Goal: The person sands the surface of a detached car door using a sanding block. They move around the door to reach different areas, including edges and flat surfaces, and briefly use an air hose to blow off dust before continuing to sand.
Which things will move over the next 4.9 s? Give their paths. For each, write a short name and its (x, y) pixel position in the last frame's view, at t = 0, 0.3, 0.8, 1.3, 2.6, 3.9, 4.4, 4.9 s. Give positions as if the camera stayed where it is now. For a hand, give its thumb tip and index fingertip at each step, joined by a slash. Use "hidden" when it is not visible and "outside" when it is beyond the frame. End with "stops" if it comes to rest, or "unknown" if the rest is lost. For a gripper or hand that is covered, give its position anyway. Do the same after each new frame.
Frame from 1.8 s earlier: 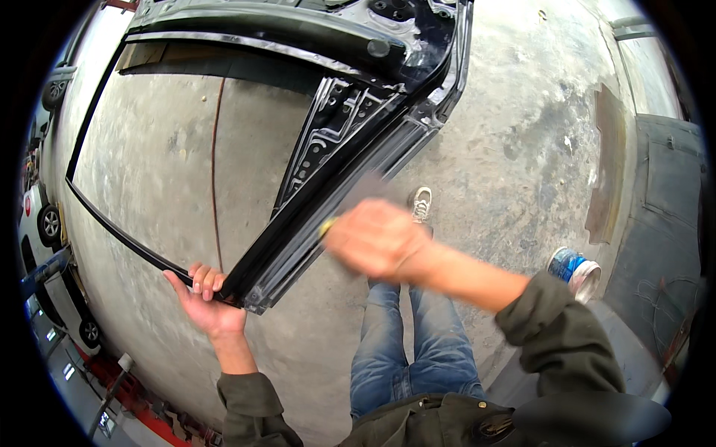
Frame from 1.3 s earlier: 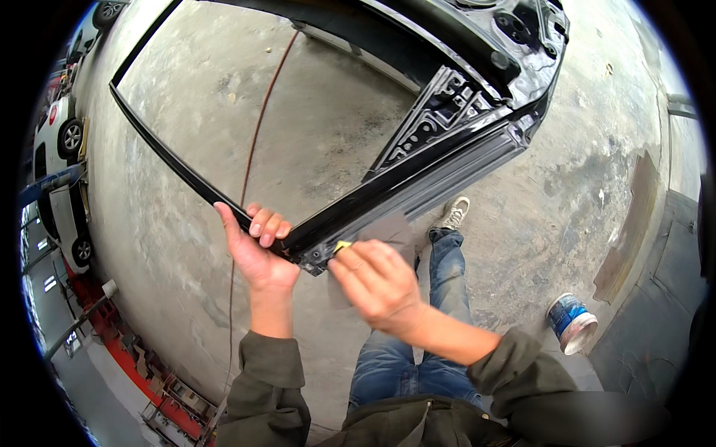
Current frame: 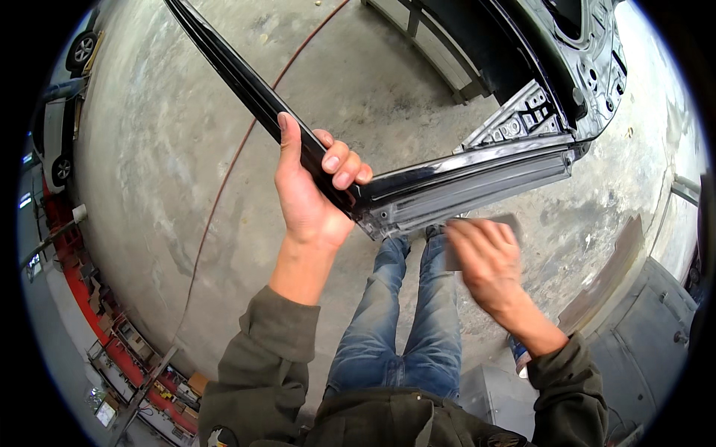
yellow and grey sanding sponge: (481, 239) (476, 225) (434, 226) (463, 217) (542, 159) (532, 119) (548, 150) (367, 189)
left hand: (275, 116)/(323, 144) (275, 118)/(327, 144) (269, 119)/(320, 146) (266, 124)/(318, 146) (303, 131)/(297, 150) (312, 145)/(311, 165) (304, 146)/(305, 166) (323, 139)/(327, 166)
right hand: (459, 254)/(448, 227) (464, 236)/(454, 208) (418, 247)/(408, 213) (440, 236)/(428, 210) (546, 156)/(526, 155) (507, 120)/(548, 144) (549, 136)/(535, 138) (372, 172)/(389, 166)

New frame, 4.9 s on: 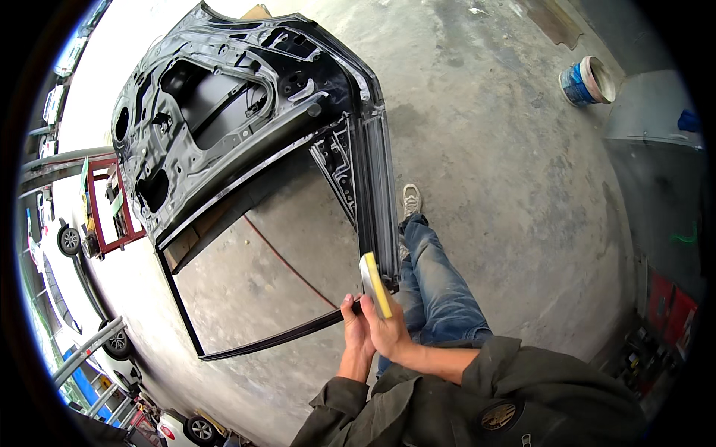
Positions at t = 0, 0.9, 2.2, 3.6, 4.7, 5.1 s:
yellow and grey sanding sponge: (375, 285) (391, 270) (404, 212) (389, 97) (350, 70) (361, 92)
left hand: (347, 294)/(364, 293) (323, 305)/(346, 295) (355, 260)/(347, 257) (366, 183)/(339, 192) (363, 193)/(342, 197) (362, 191)/(341, 194)
right hand: (363, 284)/(367, 264) (388, 286)/(397, 259) (412, 235)/(404, 205) (400, 104)/(383, 92) (334, 81)/(342, 68) (341, 106)/(352, 80)

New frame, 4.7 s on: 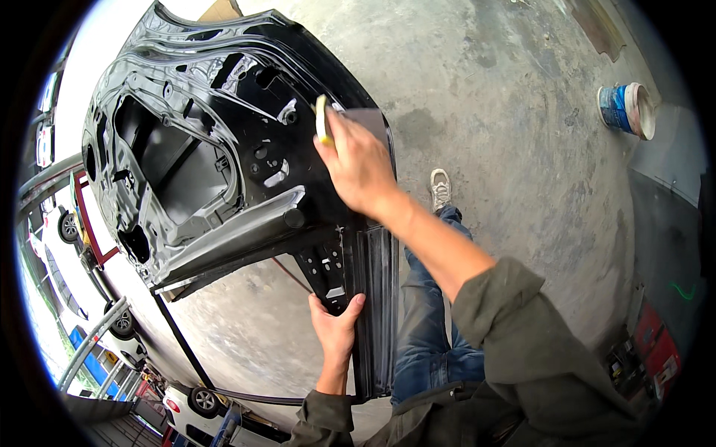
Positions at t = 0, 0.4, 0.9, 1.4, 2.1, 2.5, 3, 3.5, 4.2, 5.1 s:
yellow and grey sanding sponge: (345, 125) (360, 168) (370, 211) (364, 189) (331, 122) (335, 123) (316, 115) (302, 99) (330, 113) (369, 142)
left hand: (360, 294)/(336, 289) (359, 294)/(335, 288) (359, 297)/(333, 286) (362, 299)/(336, 293) (224, 146)/(203, 154) (211, 149)/(219, 170) (207, 151)/(221, 172) (206, 146)/(219, 168) (208, 145)/(222, 166) (211, 151)/(229, 167)
right hand: (320, 148)/(332, 117) (331, 192)/(346, 146) (370, 241)/(375, 192) (334, 213)/(347, 167) (324, 147)/(321, 107) (323, 158)/(315, 116) (305, 149)/(296, 104) (287, 131)/(280, 84) (333, 141)/(315, 99) (356, 146)/(367, 133)

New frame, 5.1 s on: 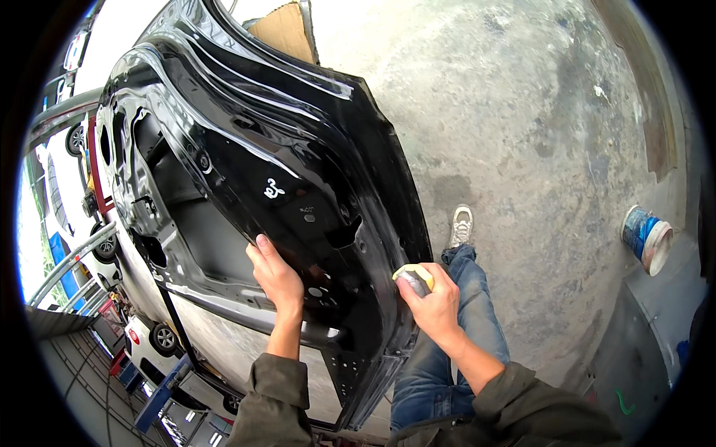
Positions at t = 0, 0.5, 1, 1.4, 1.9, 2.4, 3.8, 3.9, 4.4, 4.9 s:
yellow and grey sanding sponge: (414, 280) (336, 128) (413, 332) (422, 272) (429, 293) (379, 178) (378, 162) (400, 225) (394, 161) (400, 192)
left hand: (256, 236)/(271, 243) (261, 235)/(269, 238) (259, 225)/(265, 232) (257, 211)/(257, 219) (255, 212)/(257, 218) (255, 221)/(261, 226) (257, 228)/(265, 231) (255, 228)/(264, 231) (254, 224)/(263, 228) (253, 228)/(267, 236)
right hand: (401, 281)/(415, 267) (328, 134)/(341, 125) (401, 338)/(409, 327) (405, 289)/(399, 269) (417, 310)/(430, 282) (355, 197)/(371, 155) (371, 194)/(365, 153) (399, 254)/(397, 217) (388, 186)/(391, 146) (392, 216)/(401, 177)

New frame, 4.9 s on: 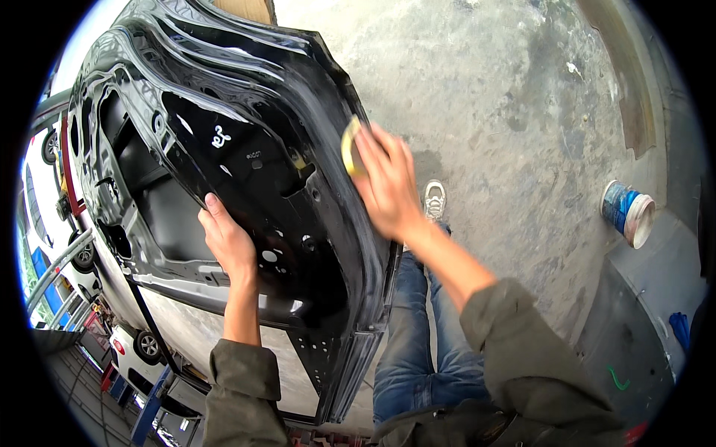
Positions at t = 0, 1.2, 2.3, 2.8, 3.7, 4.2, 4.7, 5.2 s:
yellow and grey sanding sponge: (360, 149) (403, 294) (402, 226) (365, 111) (347, 74) (362, 88) (329, 164) (299, 148)
left hand: (206, 194)/(223, 209) (201, 184)/(211, 195) (205, 195)/(219, 207) (208, 204)/(225, 215) (216, 211)/(231, 223) (216, 205)/(231, 215) stops
right hand: (353, 176)/(360, 133) (392, 322)/(382, 306) (393, 224)/(401, 215) (351, 106)/(366, 97) (330, 73)/(348, 66) (347, 87)/(367, 80) (321, 196)/(315, 148) (286, 185)/(284, 135)

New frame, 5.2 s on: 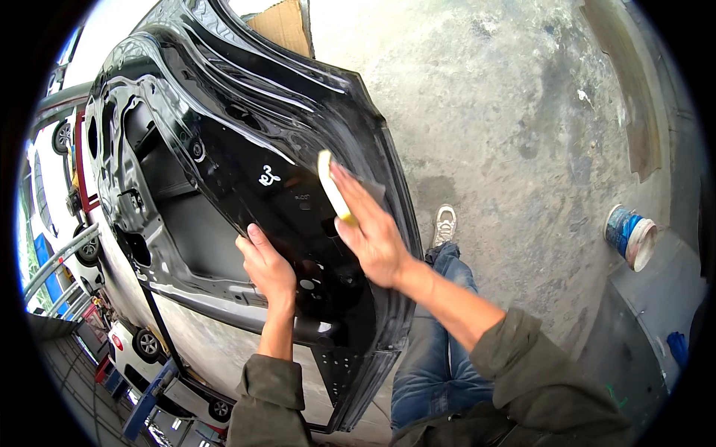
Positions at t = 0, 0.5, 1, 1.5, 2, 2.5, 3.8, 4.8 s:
yellow and grey sanding sponge: (345, 188) (312, 132) (368, 237) (344, 174) (355, 195) (362, 227) (361, 224) (415, 300)
left hand: (250, 226)/(259, 233) (246, 220)/(253, 227) (245, 218)/(256, 230) (245, 214)/(254, 227) (244, 212)/(251, 222) (241, 216)/(247, 223) (257, 209)/(263, 222) (268, 208)/(264, 214)
right hand: (332, 221)/(330, 173) (300, 152)/(295, 120) (356, 265)/(360, 221) (346, 199)/(346, 163) (348, 217)/(348, 182) (350, 251)/(353, 208) (365, 246)/(355, 207) (430, 317)/(399, 304)

